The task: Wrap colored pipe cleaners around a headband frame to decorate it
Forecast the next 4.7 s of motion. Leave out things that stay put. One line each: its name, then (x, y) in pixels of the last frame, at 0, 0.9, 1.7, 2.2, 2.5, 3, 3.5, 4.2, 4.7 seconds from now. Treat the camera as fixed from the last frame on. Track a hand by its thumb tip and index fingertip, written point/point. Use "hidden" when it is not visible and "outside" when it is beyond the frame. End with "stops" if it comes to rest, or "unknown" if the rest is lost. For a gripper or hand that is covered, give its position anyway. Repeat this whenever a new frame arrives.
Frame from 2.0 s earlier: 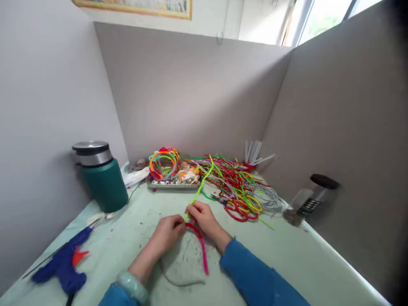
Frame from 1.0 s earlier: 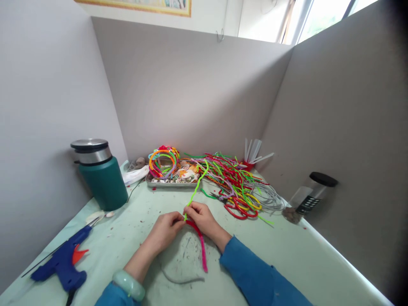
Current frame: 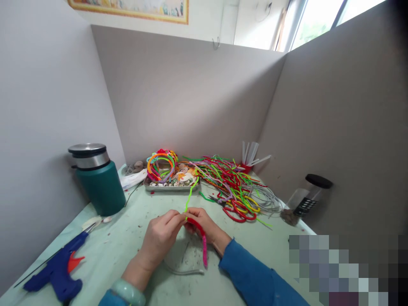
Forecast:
headband partly wrapped in pink and red: (193, 222) (183, 210) (177, 205) (176, 205) (184, 218) (185, 220) (186, 227) (187, 231) (188, 230)
lime green pipe cleaner: (191, 194) (201, 195) (211, 240) (204, 235) (216, 247) (198, 255) (203, 263) (207, 265) (209, 264)
left hand: (182, 222)/(186, 219) (179, 212)/(179, 214) (172, 210)/(172, 213) (174, 211)/(171, 219) (181, 218)/(177, 227) (180, 217)/(178, 227) (182, 221)/(178, 231) (177, 221)/(178, 232) (177, 227)/(178, 223)
right hand: (184, 214)/(186, 222) (197, 202)/(192, 203) (179, 222)/(171, 217) (184, 216)/(180, 206) (180, 224)/(179, 220) (182, 222)/(179, 219) (181, 222)/(181, 222) stops

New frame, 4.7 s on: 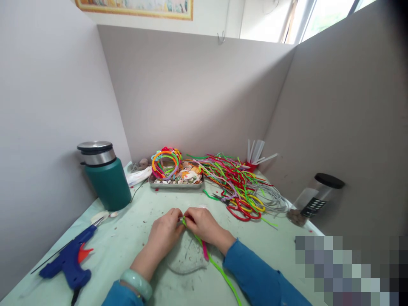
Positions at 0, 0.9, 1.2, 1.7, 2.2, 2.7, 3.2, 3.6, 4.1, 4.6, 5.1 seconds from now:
headband partly wrapped in pink and red: (191, 227) (190, 224) (186, 217) (166, 198) (178, 213) (186, 218) (188, 219) (192, 219) (188, 209) (181, 204) (190, 223)
lime green pipe cleaner: (212, 261) (211, 261) (207, 253) (190, 215) (202, 193) (213, 214) (215, 216) (214, 219) (208, 224) (191, 258) (194, 267)
left hand: (181, 224)/(182, 219) (181, 218)/(183, 219) (177, 213)/(178, 218) (155, 201)/(156, 205) (171, 210)/(173, 215) (179, 214)/(176, 224) (182, 218)/(181, 225) (185, 216)/(186, 221) (181, 208)/(180, 213) (176, 206)/(172, 215) (186, 219)/(181, 225)
right hand: (187, 219)/(185, 220) (183, 227)/(183, 222) (182, 229)/(182, 211) (189, 210)/(188, 221) (213, 188)/(210, 197) (187, 212)/(182, 210) (189, 211)/(187, 216) (189, 215)/(189, 220) (187, 213)/(185, 217) (180, 229)/(177, 235) (184, 222)/(183, 220)

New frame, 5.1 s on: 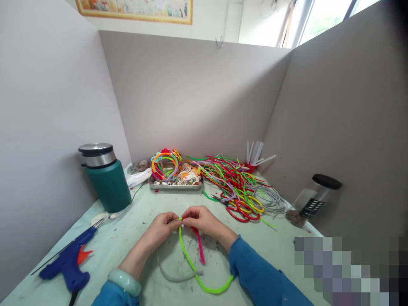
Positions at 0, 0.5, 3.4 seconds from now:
lime green pipe cleaner: (193, 268) (195, 275) (205, 185)
right hand: (184, 223)/(183, 221) (180, 221)/(182, 220) (187, 209)/(190, 215)

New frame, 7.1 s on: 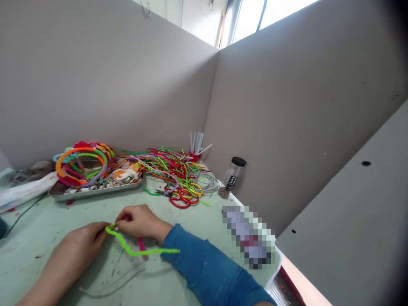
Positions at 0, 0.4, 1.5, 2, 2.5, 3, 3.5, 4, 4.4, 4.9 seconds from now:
headband partly wrapped in pink and red: (131, 235) (130, 235) (123, 233) (123, 226) (121, 227) (125, 221) (124, 223) (121, 225) (123, 223) (122, 222)
lime green pipe cleaner: (132, 252) (131, 258) (117, 187) (126, 184) (120, 187) (127, 184) (136, 196) (126, 239) (130, 239) (131, 234)
left hand: (107, 230)/(112, 229) (106, 231)/(110, 227) (113, 223)/(106, 241) (109, 221)/(109, 225) unknown
right hand: (119, 225)/(116, 224) (116, 226)/(116, 223) (115, 229)/(118, 225) (120, 223)/(120, 222) (119, 225)/(119, 226) (122, 218)/(122, 220) (119, 221)/(119, 223) stops

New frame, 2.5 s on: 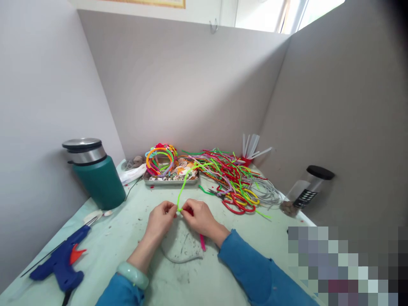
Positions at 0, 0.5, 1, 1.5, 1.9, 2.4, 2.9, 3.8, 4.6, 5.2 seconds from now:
headband partly wrapped in pink and red: (186, 214) (189, 210) (189, 212) (188, 213) (188, 212) (187, 210) (180, 204) (190, 217) (194, 212) (189, 204)
lime green pipe cleaner: (186, 180) (191, 179) (198, 190) (192, 226) (193, 227) (194, 223) (188, 218) (191, 184) (197, 187) (182, 209)
right hand: (185, 212)/(185, 213) (187, 207)/(187, 209) (186, 209)/(186, 211) (184, 209)/(184, 210) (185, 207)/(185, 209) (184, 208)/(184, 211) (185, 208)/(181, 205) (187, 202)/(181, 196) (188, 203)/(187, 204) (182, 215)/(182, 218)

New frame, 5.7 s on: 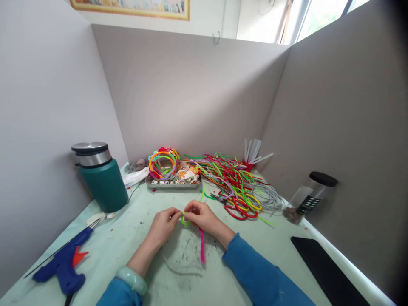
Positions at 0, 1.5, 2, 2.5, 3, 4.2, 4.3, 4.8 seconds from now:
lime green pipe cleaner: (184, 220) (187, 221) (183, 220) (159, 195) (187, 188) (181, 211) stops
left hand: (181, 212)/(182, 220) (182, 212)/(177, 220) (179, 209)/(174, 221) (174, 202)/(177, 217) (181, 214)/(187, 208) (184, 210)/(182, 220) (183, 209)/(181, 219) (180, 209)/(180, 215)
right hand: (185, 214)/(186, 212) (186, 217)/(184, 221) (184, 220)/(184, 222) (185, 218)/(185, 221) (188, 212)/(189, 214) (192, 203)/(190, 209) stops

